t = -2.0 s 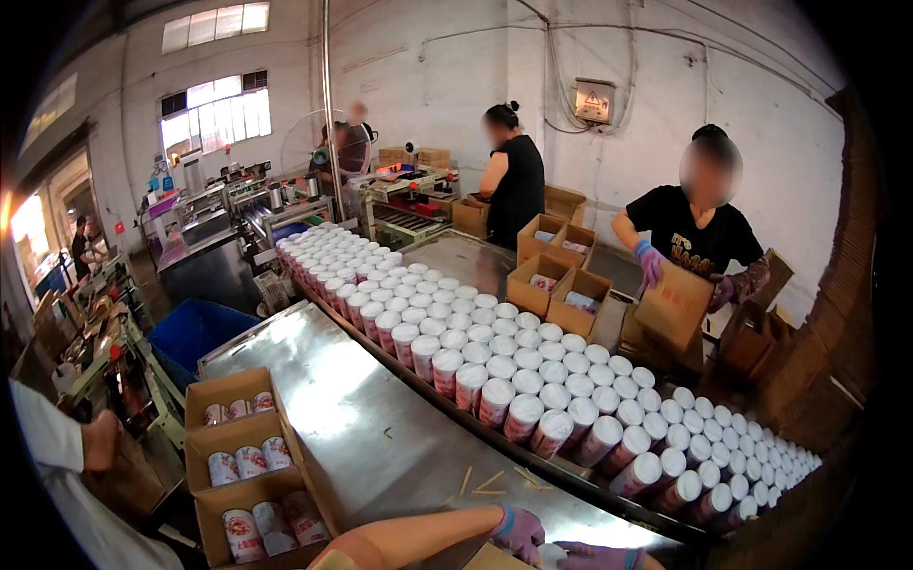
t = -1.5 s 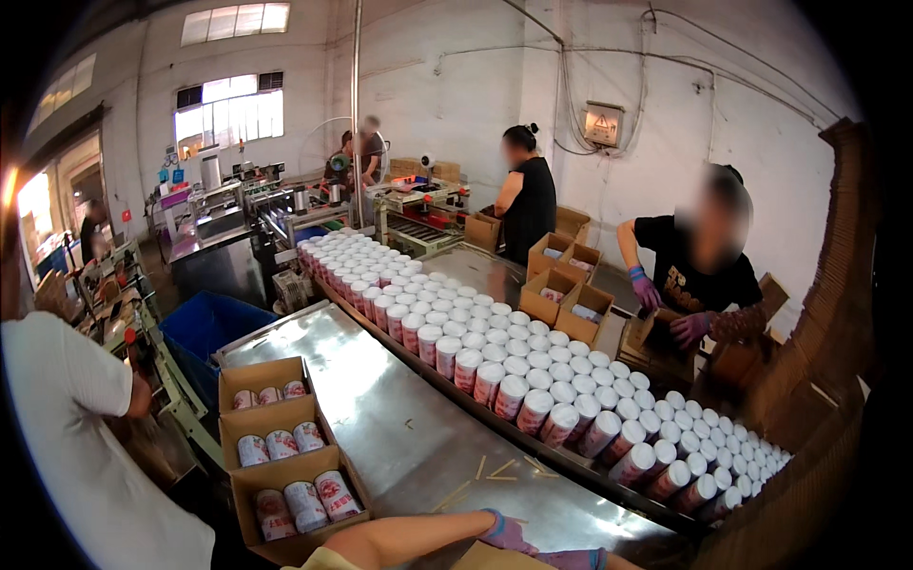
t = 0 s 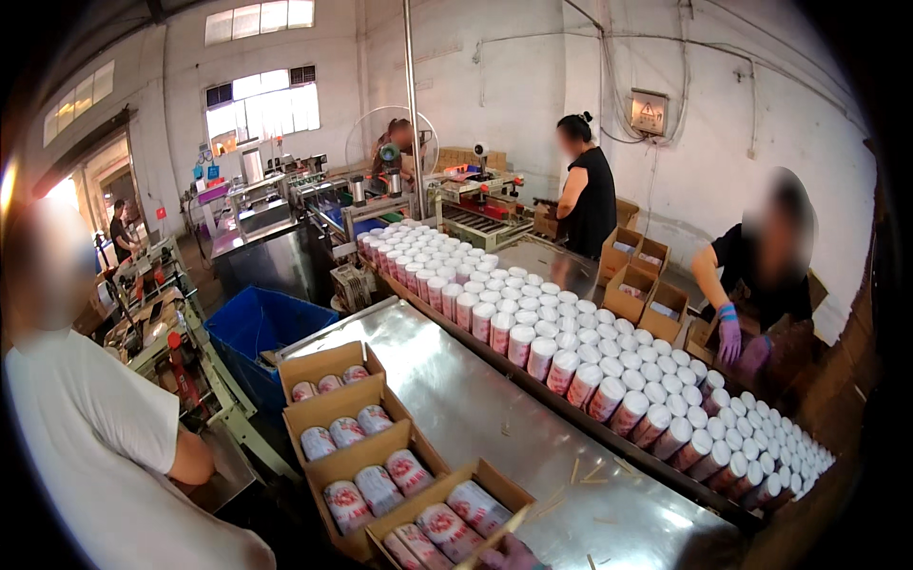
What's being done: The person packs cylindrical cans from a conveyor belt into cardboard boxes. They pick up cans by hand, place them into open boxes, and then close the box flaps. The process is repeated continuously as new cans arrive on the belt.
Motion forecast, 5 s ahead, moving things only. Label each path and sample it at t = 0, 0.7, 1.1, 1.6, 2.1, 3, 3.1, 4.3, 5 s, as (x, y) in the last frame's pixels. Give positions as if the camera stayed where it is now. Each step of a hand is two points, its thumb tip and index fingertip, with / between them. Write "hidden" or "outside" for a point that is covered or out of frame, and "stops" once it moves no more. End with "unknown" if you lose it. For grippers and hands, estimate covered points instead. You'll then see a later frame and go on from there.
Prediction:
open cardboard box: (449, 527) (367, 422) (370, 403) stops
bundle of flat cartons: hidden hidden hidden hidden hidden outside outside hidden (694, 516)
cardboard box with red print: hidden hidden hidden hidden hidden (601, 560) (601, 559) outside (615, 524)
bunch of white-lidded cans: (449, 527) (358, 410) hidden hidden hidden hidden hidden hidden hidden
left hand: outside outside outside/(572, 561) unknown
right hand: (479, 558)/(482, 549) (392, 482)/(394, 472) unknown

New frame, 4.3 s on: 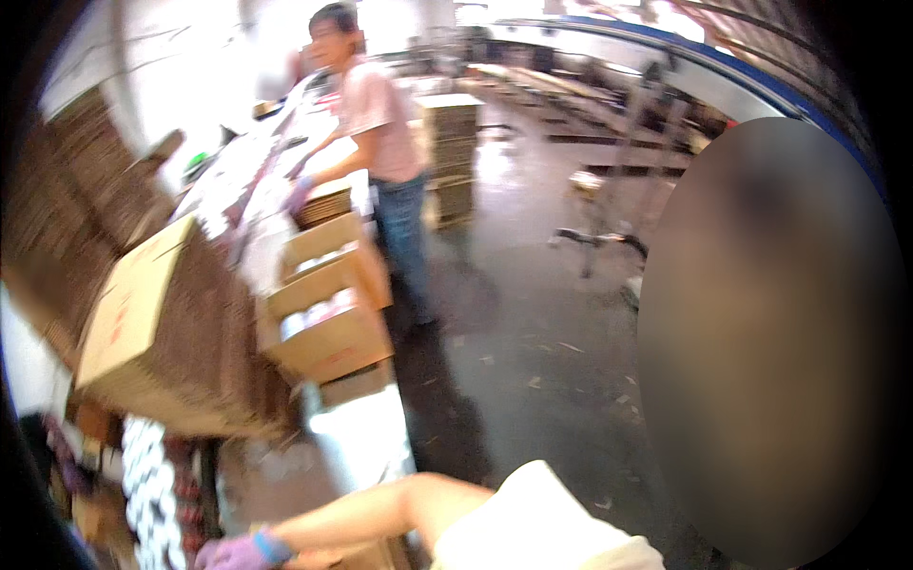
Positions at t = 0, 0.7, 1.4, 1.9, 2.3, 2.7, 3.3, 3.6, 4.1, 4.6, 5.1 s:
cardboard box with red print: (349, 556) outside outside outside outside (295, 567) outside hidden hidden hidden hidden
left hand: (345, 549)/(327, 527) outside outside outside outside outside outside outside outside unknown

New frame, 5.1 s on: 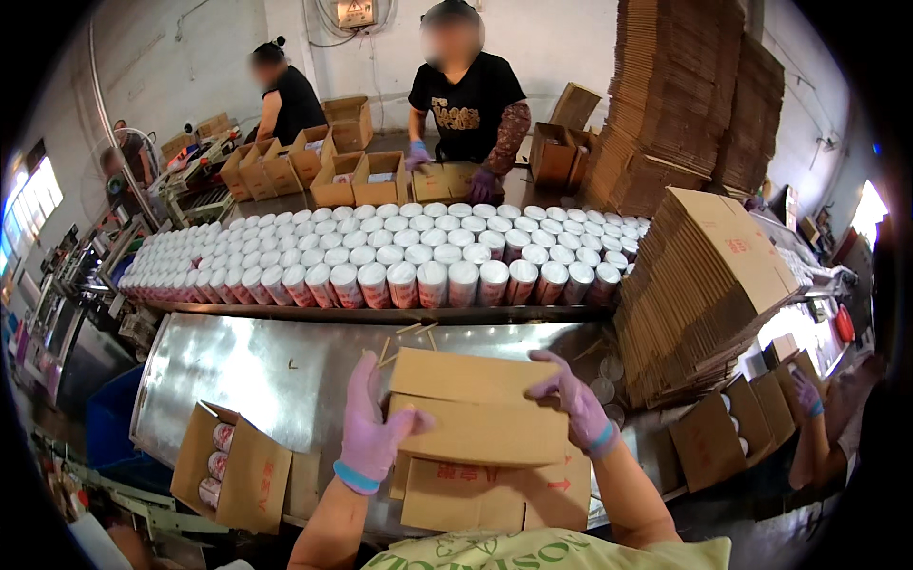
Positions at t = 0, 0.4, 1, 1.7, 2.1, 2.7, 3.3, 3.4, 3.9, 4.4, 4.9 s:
cardboard box with red print: (478, 408) (483, 428) (485, 382) (485, 382) (485, 382) (485, 382) (476, 418) (478, 425) (327, 504) (234, 486) (234, 486)
cardboard box with red print: hidden hidden hidden hidden hidden hidden hidden hidden (485, 448) (485, 448) (479, 486)
bunch of white-lidded cans: hidden hidden hidden (499, 265) (491, 282) (461, 298) (397, 396) (384, 416) (312, 520) (219, 482) (219, 482)
left hand: (419, 414)/(383, 356) (400, 497)/(405, 447) (473, 307)/(480, 271) (490, 290)/(487, 256) (478, 308)/(484, 258) (463, 328)/(451, 271) (496, 383)/(481, 396) (469, 373)/(459, 392) (293, 500)/(313, 498) (403, 558)/(393, 524) (415, 550)/(414, 510)
right hand: (552, 399)/(536, 374) (549, 496)/(523, 479) (495, 309)/(492, 263) (504, 286)/(505, 249) (509, 285)/(498, 257) (473, 300)/(469, 270) (513, 415)/(506, 421) (527, 435)/(520, 441) (352, 549)/(330, 528) (371, 438)/(363, 402) (458, 446)/(455, 401)

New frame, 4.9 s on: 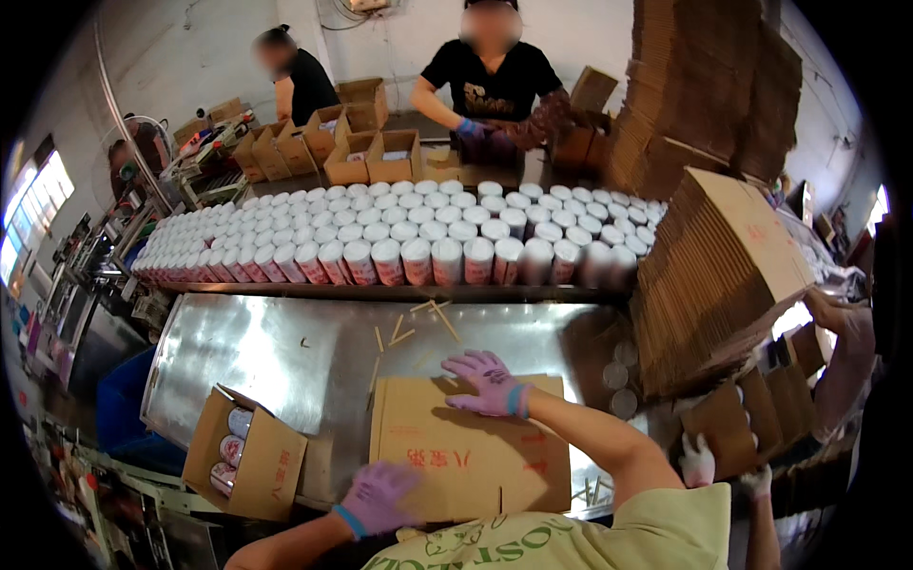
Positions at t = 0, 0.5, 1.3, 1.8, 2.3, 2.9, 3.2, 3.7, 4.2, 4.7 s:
cardboard box with red print: (471, 446) (477, 442) (479, 389) (494, 421) (487, 395) (487, 395) (487, 395) (487, 395) (486, 437) (361, 491)
bunch of white-lidded cans: hidden hidden hidden hidden hidden (500, 244) (497, 251) (492, 277) (420, 400) (342, 520)
left hand: (413, 514)/(413, 474) (410, 463)/(381, 426) (420, 386)/(407, 348) (433, 485)/(449, 462) (491, 277)/(489, 236) (467, 365)/(460, 370) (488, 278)/(482, 257) (480, 317)/(480, 270) (421, 384)/(425, 408) (355, 535)/(363, 513)
right hand: (455, 412)/(453, 369) (546, 499)/(539, 477) (537, 415)/(544, 355) (549, 496)/(551, 432) (503, 276)/(503, 225) (484, 353)/(471, 367) (508, 271)/(511, 229) (520, 309)/(506, 259) (500, 419)/(493, 425) (366, 532)/(359, 521)

